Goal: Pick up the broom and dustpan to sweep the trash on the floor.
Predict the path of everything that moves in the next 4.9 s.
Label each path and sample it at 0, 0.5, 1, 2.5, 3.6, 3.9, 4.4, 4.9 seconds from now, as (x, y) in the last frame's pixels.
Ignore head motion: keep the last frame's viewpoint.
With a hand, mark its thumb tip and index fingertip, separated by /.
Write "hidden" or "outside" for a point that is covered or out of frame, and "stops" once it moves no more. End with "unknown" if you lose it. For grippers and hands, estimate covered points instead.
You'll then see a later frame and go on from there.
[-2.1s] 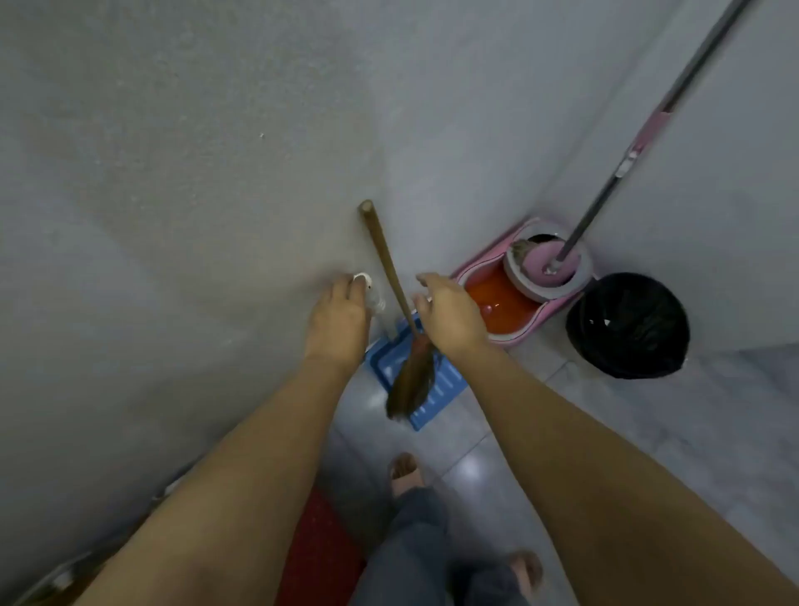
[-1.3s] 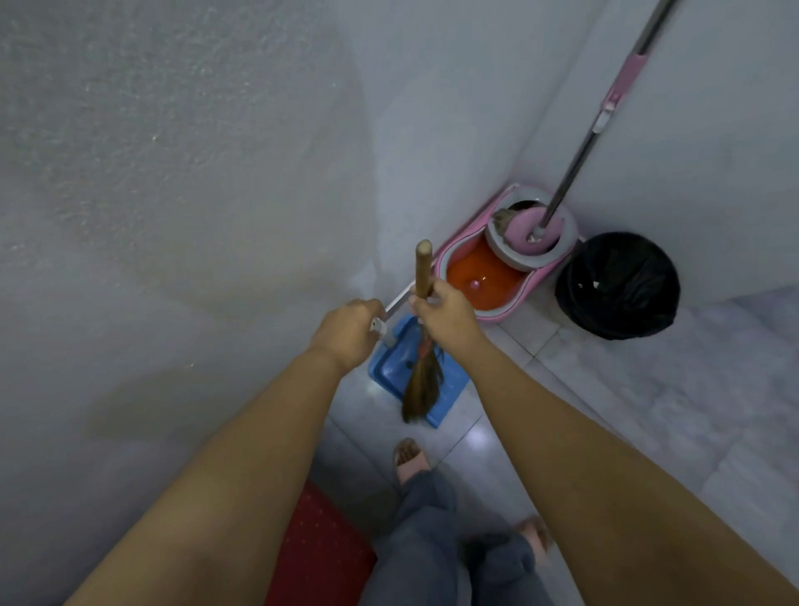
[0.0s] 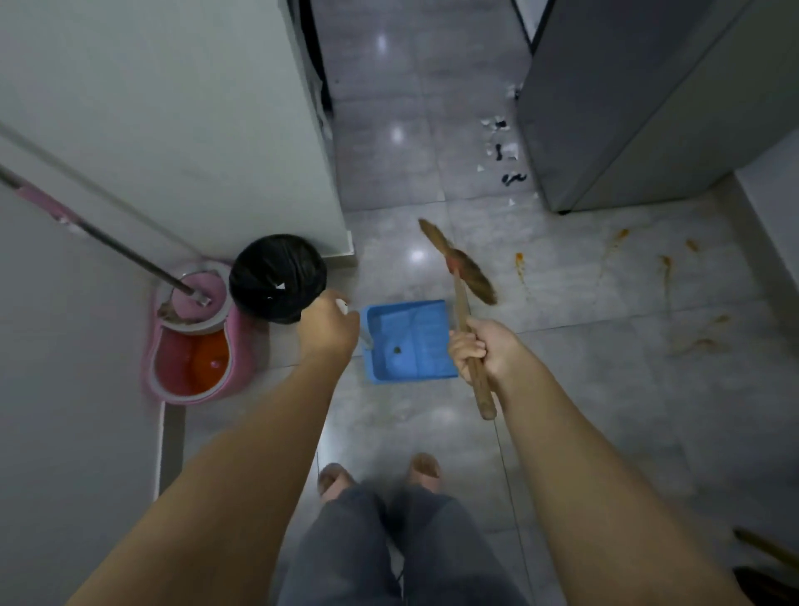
straw broom with wooden handle: (459, 297) (501, 179) (520, 104) (527, 36) outside outside outside outside
blue dustpan with white handle: (409, 340) (455, 247) (463, 128) (474, 9) outside outside outside outside
black and white paper scraps: (503, 152) (503, 152) (503, 152) (513, 17) outside outside outside outside
left hand: (348, 312)/(344, 300) (408, 205)/(408, 198) (429, 108)/(429, 102) (433, 18)/(434, 12) outside outside outside outside
right hand: (457, 320)/(467, 329) (494, 224)/(503, 227) (511, 149)/(508, 154) (524, 63)/(518, 54) (513, 20)/(510, 7) (503, 24)/(503, 6) outside outside

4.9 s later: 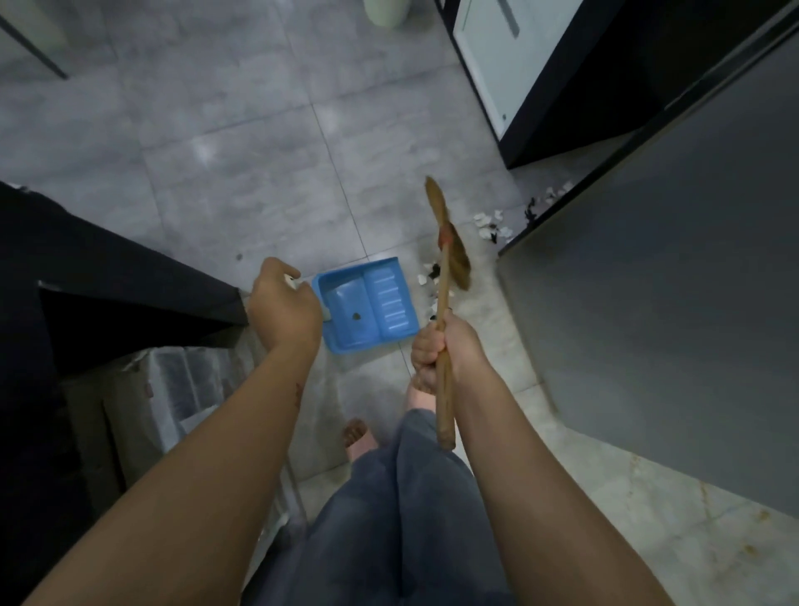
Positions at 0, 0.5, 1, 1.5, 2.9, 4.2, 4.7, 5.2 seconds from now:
straw broom with wooden handle: (444, 275) (500, 178) (523, 133) (505, 152) (590, 88) (493, 150) (477, 116) (468, 162)
blue dustpan with white handle: (366, 305) (380, 212) (417, 142) (427, 124) (453, 100) (436, 110) (426, 116) (404, 133)
black and white paper scraps: (433, 285) (445, 233) (479, 125) (469, 133) (509, 71) (480, 109) (460, 141) (452, 172)
left hand: (295, 286)/(294, 278) (307, 193)/(303, 189) (353, 112)/(350, 105) (368, 86)/(367, 79) (403, 44)/(380, 73) (396, 63)/(377, 90) (377, 109)/(369, 103) (353, 151)/(348, 145)
right hand: (442, 309)/(437, 327) (495, 210)/(486, 217) (513, 169)/(504, 170) (499, 182)/(496, 180) (574, 125)/(566, 116) (485, 182)/(480, 179) (478, 144)/(476, 138) (471, 188)/(475, 188)

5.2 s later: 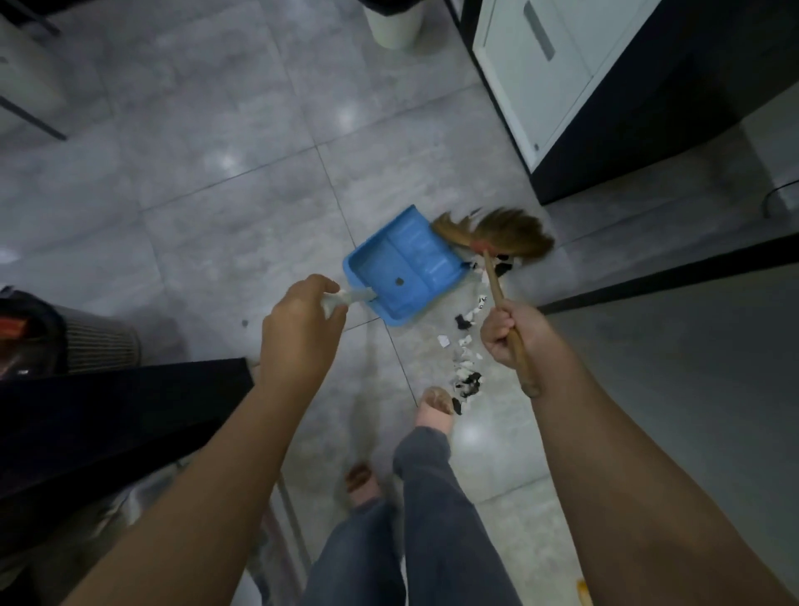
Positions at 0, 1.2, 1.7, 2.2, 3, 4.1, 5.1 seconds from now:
straw broom with wooden handle: (491, 272) (492, 470) (457, 484) outside outside outside outside
blue dustpan with white handle: (404, 266) (358, 540) (388, 589) outside outside outside outside
black and white paper scraps: (469, 325) (453, 471) (457, 522) outside outside outside outside
left hand: (337, 300)/(331, 290) (278, 569)/(278, 561) outside outside outside outside outside
right hand: (496, 301)/(502, 312) (491, 496)/(491, 517) (480, 504)/(487, 534) outside outside outside outside

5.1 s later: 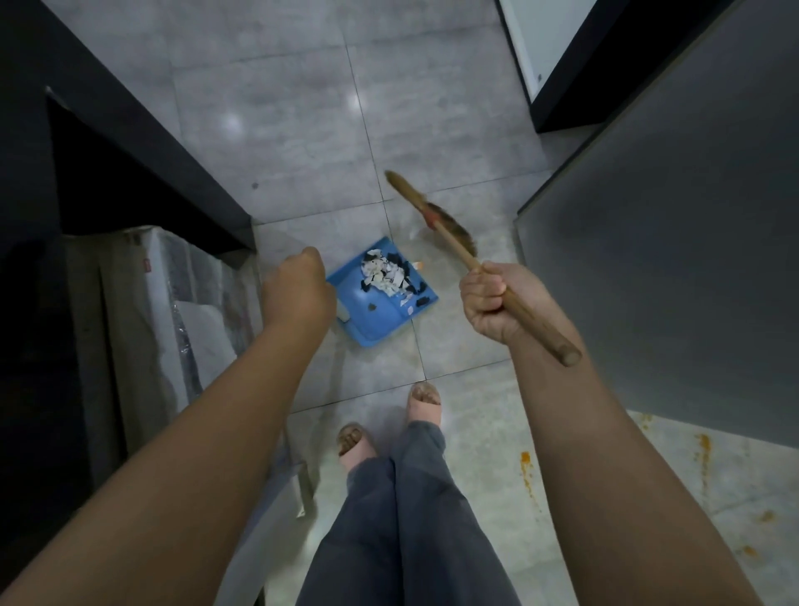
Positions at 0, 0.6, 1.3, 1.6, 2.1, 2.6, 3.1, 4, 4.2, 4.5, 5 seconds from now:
straw broom with wooden handle: (453, 244) (434, 261) (414, 270) (422, 260) (444, 286) (486, 283) (477, 277) (412, 360) (420, 388) (443, 507) outside
blue dustpan with white handle: (380, 292) (380, 301) (371, 307) (374, 312) (374, 317) (394, 310) (398, 317) (386, 348) (391, 375) (411, 499) outside
black and white paper scraps: (390, 275) (388, 282) (378, 288) (380, 294) (383, 298) (403, 291) (410, 299) (384, 338) (388, 367) (404, 493) outside
left hand: (313, 280)/(313, 271) (317, 282)/(318, 280) (305, 297)/(305, 293) (309, 293)/(309, 291) (317, 299)/(316, 295) (344, 292)/(344, 288) (345, 300)/(344, 296) (338, 344)/(338, 342) (335, 389)/(337, 383) (349, 518)/(344, 520) outside
right hand: (475, 268)/(485, 271) (462, 292)/(479, 296) (450, 300)/(459, 299) (470, 296)/(481, 294) (484, 317)/(492, 317) (515, 317)/(528, 315) (518, 320)/(538, 325) (428, 394)/(439, 404) (440, 424)/(450, 437) (471, 530)/(489, 556) outside

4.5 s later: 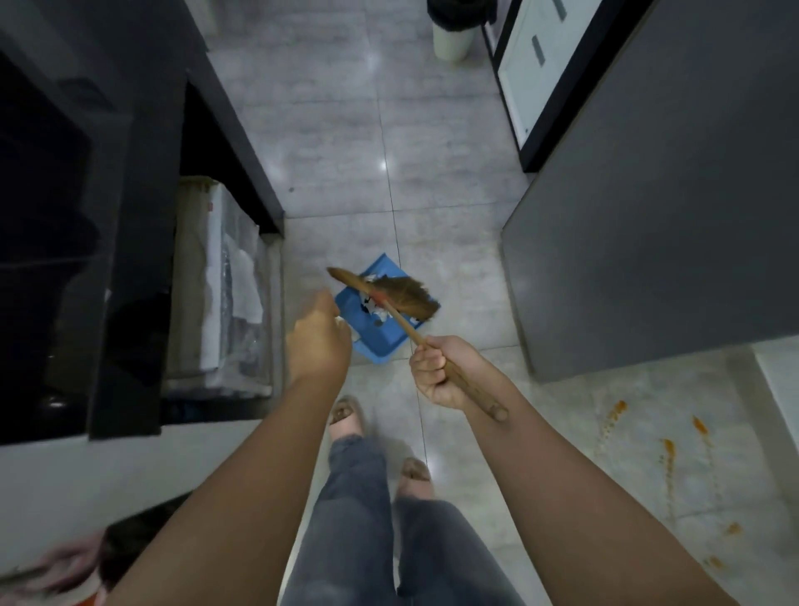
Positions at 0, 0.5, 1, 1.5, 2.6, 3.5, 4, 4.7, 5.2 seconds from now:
straw broom with wooden handle: (399, 319) (385, 518) outside outside outside outside outside outside outside
blue dustpan with white handle: (378, 312) (349, 502) outside outside outside outside outside hidden hidden
black and white paper scraps: (375, 309) (368, 376) (337, 446) (326, 523) outside (140, 566) (199, 568) stops
left hand: (336, 318)/(332, 316) (292, 501)/(283, 499) outside outside unknown
right hand: (419, 347)/(427, 346) (416, 538)/(427, 567) outside outside outside outside outside outside unknown

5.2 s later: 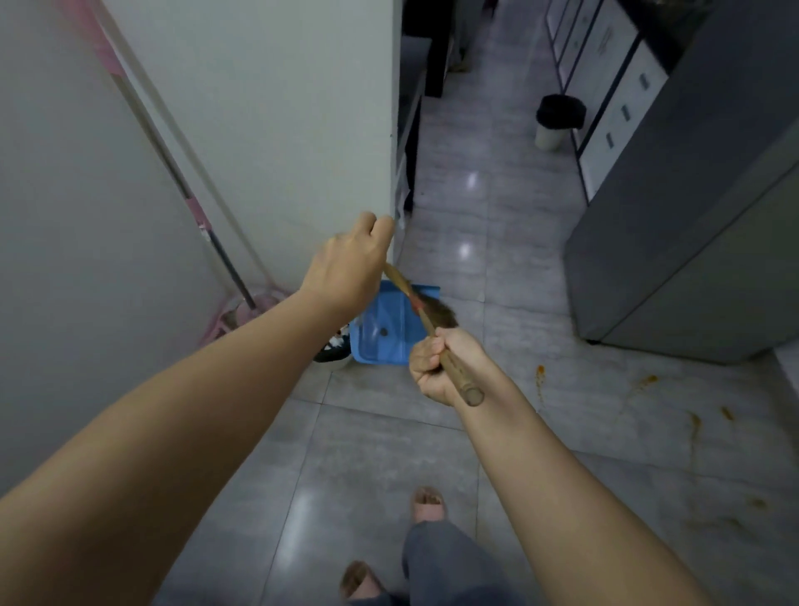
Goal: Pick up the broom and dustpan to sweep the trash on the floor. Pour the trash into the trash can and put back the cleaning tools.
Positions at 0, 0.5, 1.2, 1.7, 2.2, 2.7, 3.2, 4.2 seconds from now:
straw broom with wooden handle: (426, 321) (533, 274) (516, 183) (491, 163) (484, 153) (472, 147) (448, 159) (442, 183)
blue dustpan with white handle: (391, 325) (508, 288) (498, 193) (479, 177) (471, 176) (460, 168) (450, 177) (442, 209)
left hand: (363, 257)/(370, 243) (489, 237)/(483, 230) (484, 180)/(483, 179) (455, 180)/(459, 175) (447, 189)/(443, 180) (439, 174)/(434, 171) (425, 178)/(415, 178) (387, 238)/(366, 227)
right hand: (433, 334)/(429, 333) (530, 305)/(527, 300) (513, 223)/(513, 213) (487, 197)/(486, 191) (481, 185)/(472, 186) (461, 163)/(461, 168) (432, 173)/(428, 177) (406, 234)/(404, 221)

